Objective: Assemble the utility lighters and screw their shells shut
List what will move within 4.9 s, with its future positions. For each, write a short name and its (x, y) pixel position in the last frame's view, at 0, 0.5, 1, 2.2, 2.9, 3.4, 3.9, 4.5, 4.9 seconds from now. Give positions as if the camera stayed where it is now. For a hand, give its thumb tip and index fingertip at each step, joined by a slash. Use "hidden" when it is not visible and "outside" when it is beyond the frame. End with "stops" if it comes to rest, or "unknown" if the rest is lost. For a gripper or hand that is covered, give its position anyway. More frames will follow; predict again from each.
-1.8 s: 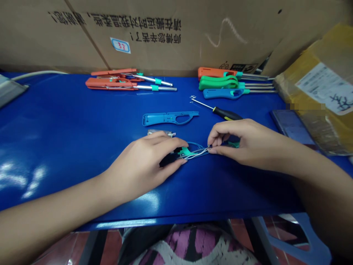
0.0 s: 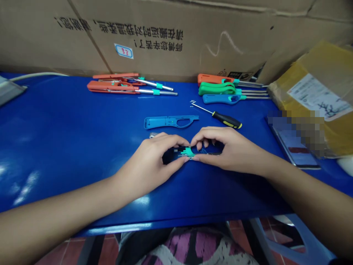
blue lighter body with green trigger and metal nozzle: (189, 153) (189, 153) (190, 154) (191, 154) (192, 155) (193, 155) (194, 157) stops
left hand: (187, 157)/(190, 148) (182, 157)/(190, 147) (189, 160)/(191, 147) (182, 157)/(191, 147) (185, 159)/(192, 148) (188, 161)/(189, 163) (190, 165)/(191, 164) stops
right hand: (195, 159)/(192, 150) (200, 156)/(193, 153) (201, 159)/(193, 157) (206, 157)/(197, 156) (206, 154)/(200, 153) (203, 154)/(204, 156) (205, 160)/(205, 161) (205, 166)/(208, 165) (205, 166)/(205, 162)

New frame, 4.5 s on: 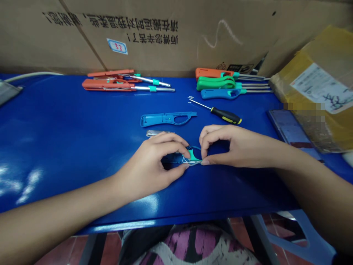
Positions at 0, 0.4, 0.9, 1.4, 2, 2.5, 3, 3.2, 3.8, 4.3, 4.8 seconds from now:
blue lighter body with green trigger and metal nozzle: (192, 156) (193, 156) (193, 156) (192, 155) (192, 154) (192, 155) (192, 156) (192, 156) (196, 153) (197, 152) (200, 152)
left hand: (188, 164)/(191, 160) (189, 161)/(191, 162) (194, 168)/(192, 162) (189, 160)/(191, 161) (189, 161)/(192, 161) (186, 159)/(191, 161) (187, 160)/(191, 163) (185, 159)/(190, 162) (187, 155)/(190, 159) (190, 155)/(192, 159) (193, 158)/(197, 158)
right hand: (202, 164)/(206, 162) (203, 163)/(203, 160) (203, 161)/(204, 160) (202, 160)/(201, 158) (200, 159)/(202, 161) (202, 157)/(203, 165) (203, 160)/(203, 168) (203, 159)/(202, 167) (210, 156)/(205, 158) (212, 151)/(209, 157) (212, 150)/(207, 151)

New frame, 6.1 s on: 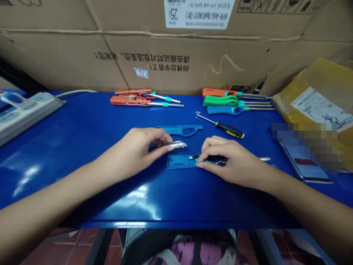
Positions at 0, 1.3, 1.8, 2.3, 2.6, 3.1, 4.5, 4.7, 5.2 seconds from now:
clear gas tank: (173, 145) (179, 163) (180, 163) (180, 163) (180, 163) (181, 164) (182, 164) (184, 164) (185, 165)
left hand: (174, 148)/(173, 146) (179, 169)/(186, 163) (181, 169)/(187, 163) stops

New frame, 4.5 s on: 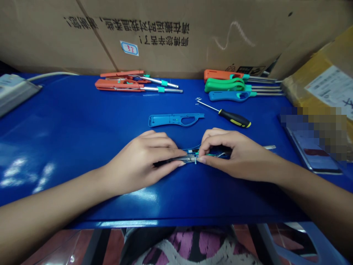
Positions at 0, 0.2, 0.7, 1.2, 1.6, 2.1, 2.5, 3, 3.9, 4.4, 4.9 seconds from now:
blue lighter body with green trigger and metal nozzle: (203, 154) (203, 155) (204, 155) (204, 155) (202, 153) (203, 153) (203, 153) (202, 152) (195, 150) stops
left hand: (181, 164)/(188, 157) (180, 165)/(189, 156) (181, 165)/(190, 156) (181, 168)/(189, 158) (180, 160)/(186, 155) (181, 154)/(185, 151) (183, 156)/(184, 153) (179, 163)/(191, 156) (175, 169)/(194, 157) (173, 168)/(193, 159) (174, 166)/(191, 158)
right hand: (201, 158)/(202, 161) (202, 153)/(200, 158) (199, 154)/(201, 163) (198, 155)/(201, 162) (201, 151)/(195, 149) (197, 158)/(193, 150) (197, 159)/(193, 150) (193, 151)/(194, 149) (211, 152)/(222, 151) (208, 153)/(214, 151) (209, 150)/(212, 150)

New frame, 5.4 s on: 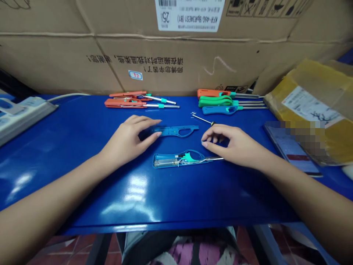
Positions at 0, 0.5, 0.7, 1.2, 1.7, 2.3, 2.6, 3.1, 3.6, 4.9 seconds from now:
blue lighter shell cover: (173, 131) (182, 136) (183, 142) (181, 154) (180, 156) (181, 156) (180, 156) (180, 156) (180, 154) (181, 151)
left hand: (162, 136)/(164, 124) (161, 134)/(165, 133) (164, 142)/(170, 140) (171, 164)/(176, 153) (170, 166)/(175, 155) (172, 164)/(176, 155) (172, 165)/(175, 155) (173, 166)/(175, 155) (173, 164)/(176, 152) (178, 144)/(178, 162)
right hand: (203, 145)/(204, 143) (199, 138)/(197, 131) (202, 136)/(200, 143) (200, 159)/(193, 145) (199, 162)/(196, 153) (201, 158)/(196, 151) (201, 156)/(198, 151) (203, 157)/(199, 153) (201, 158)/(197, 150) (192, 164)/(183, 145)

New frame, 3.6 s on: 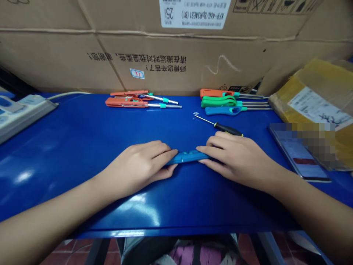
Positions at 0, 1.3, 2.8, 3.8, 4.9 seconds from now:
blue lighter body with green trigger and metal nozzle: (190, 159) (192, 157) (192, 149) (191, 147) (194, 156)
blue lighter shell cover: (183, 156) (184, 153) (185, 147) (186, 145) (187, 155)
black and yellow screwdriver: (220, 127) (220, 127) (220, 127) (223, 120) (222, 135)
left hand: (175, 167)/(178, 153) (181, 145)/(180, 164) (170, 158)/(173, 155) (171, 152)/(178, 145) unknown
right hand: (204, 160)/(200, 152) (195, 166)/(185, 147) (210, 150)/(207, 146) (226, 124)/(227, 124) (226, 140)/(224, 140)

